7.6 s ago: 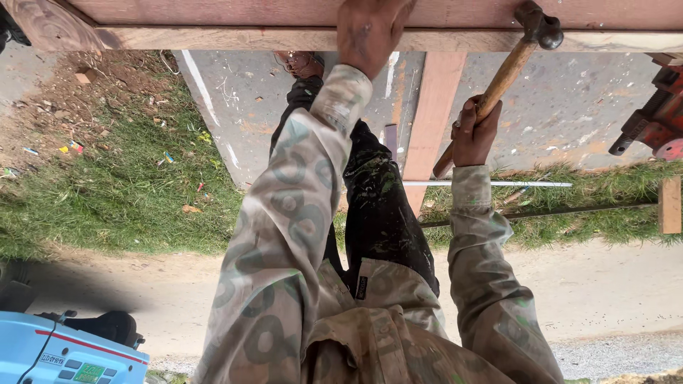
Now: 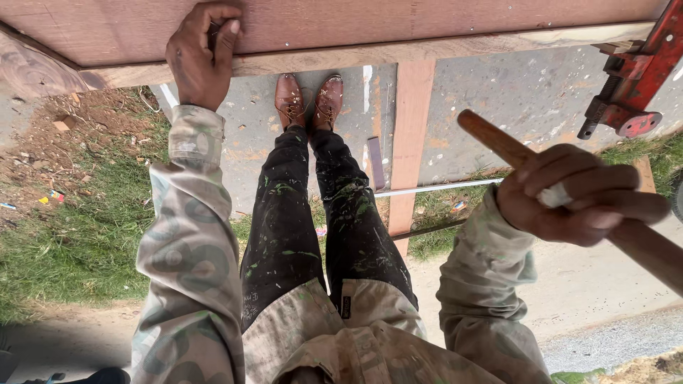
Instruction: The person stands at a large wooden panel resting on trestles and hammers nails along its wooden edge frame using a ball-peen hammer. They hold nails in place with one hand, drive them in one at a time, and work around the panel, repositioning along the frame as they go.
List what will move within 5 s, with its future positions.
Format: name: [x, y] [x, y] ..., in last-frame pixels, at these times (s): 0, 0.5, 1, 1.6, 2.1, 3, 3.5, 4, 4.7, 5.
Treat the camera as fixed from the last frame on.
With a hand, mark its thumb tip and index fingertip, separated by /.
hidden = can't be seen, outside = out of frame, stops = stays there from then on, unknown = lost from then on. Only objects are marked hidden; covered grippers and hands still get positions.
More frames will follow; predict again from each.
ball-peen hammer with wooden handle: [630, 235] outside [426, 71] [426, 70] [423, 74] [434, 89] [472, 103] [584, 207] [447, 105] [559, 128]
left hand: [233, 20]/[232, 14] [227, 7]/[232, 14] [209, 28]/outside [290, 31]/[279, 29] [363, 17]/[358, 15] [370, 33]/[364, 27] [365, 32]/[350, 14] unknown
right hand: [595, 214]/[583, 201] [465, 8]/[457, 22] [405, 117]/[409, 127] [398, 121]/[402, 133] [398, 124]/[403, 136] [414, 150]/[420, 161] [435, 174]/[438, 175] [463, 191]/[461, 186] [420, 149]/[423, 156] [459, 175]/[456, 176]

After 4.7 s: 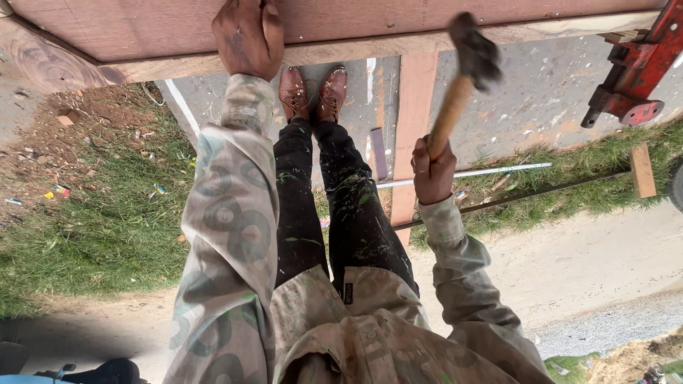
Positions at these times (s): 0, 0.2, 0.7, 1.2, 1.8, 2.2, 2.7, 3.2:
ball-peen hammer with wooden handle: [456, 98] [564, 120] [501, 69] [442, 71] [411, 84] [407, 75] [392, 70] [372, 73]
left hand: [258, 1]/outside [261, 7]/outside [267, 10]/outside outside outside outside outside [263, 4]/outside
right hand: [429, 141]/[431, 148] [467, 166]/[464, 167] [445, 146]/[440, 147] [417, 141]/[417, 146] [396, 136]/[399, 141] [395, 130]/[396, 138] [377, 119]/[386, 110] [353, 126]/[357, 124]

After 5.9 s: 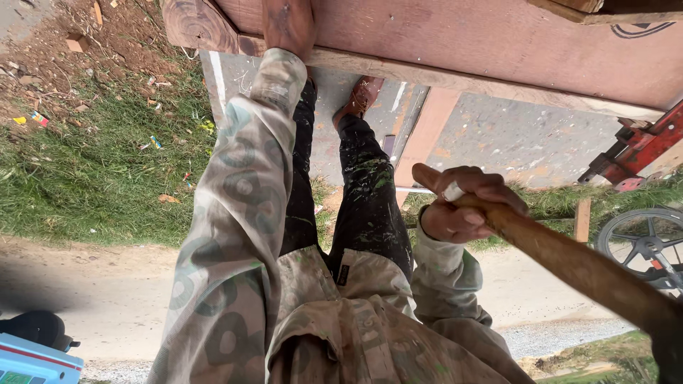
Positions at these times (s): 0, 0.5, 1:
ball-peen hammer with wooden handle: [560, 259] [567, 227] [430, 100]
right hand: [469, 205]/[473, 184] [469, 174]/[472, 161] [410, 136]/[416, 142]

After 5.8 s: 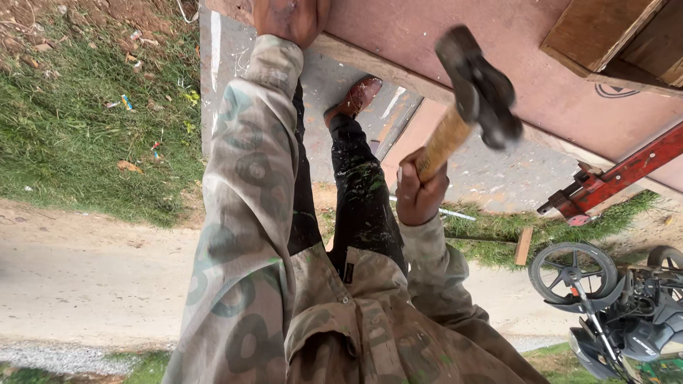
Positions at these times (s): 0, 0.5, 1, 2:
ball-peen hammer with wooden handle: [452, 130] [416, 99] [410, 92] [406, 92]
right hand: [407, 163]/[414, 162] [401, 129]/[408, 136] [380, 110]/[380, 117] [369, 113]/[372, 121]

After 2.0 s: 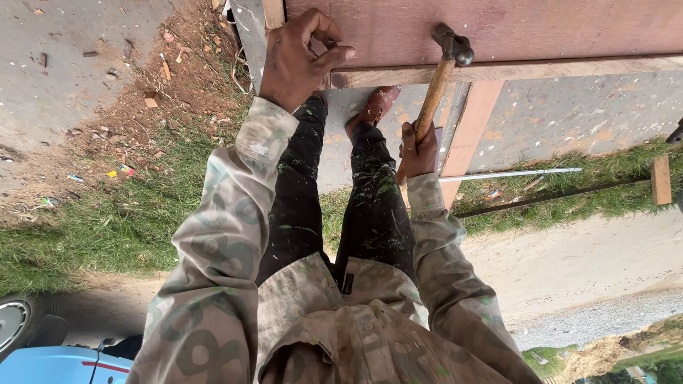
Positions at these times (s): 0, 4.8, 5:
ball-peen hammer with wooden handle: [435, 91] [385, 99] [384, 96]
right hand: [406, 124]/[411, 129] [379, 142]/[389, 150] [375, 140]/[382, 145]

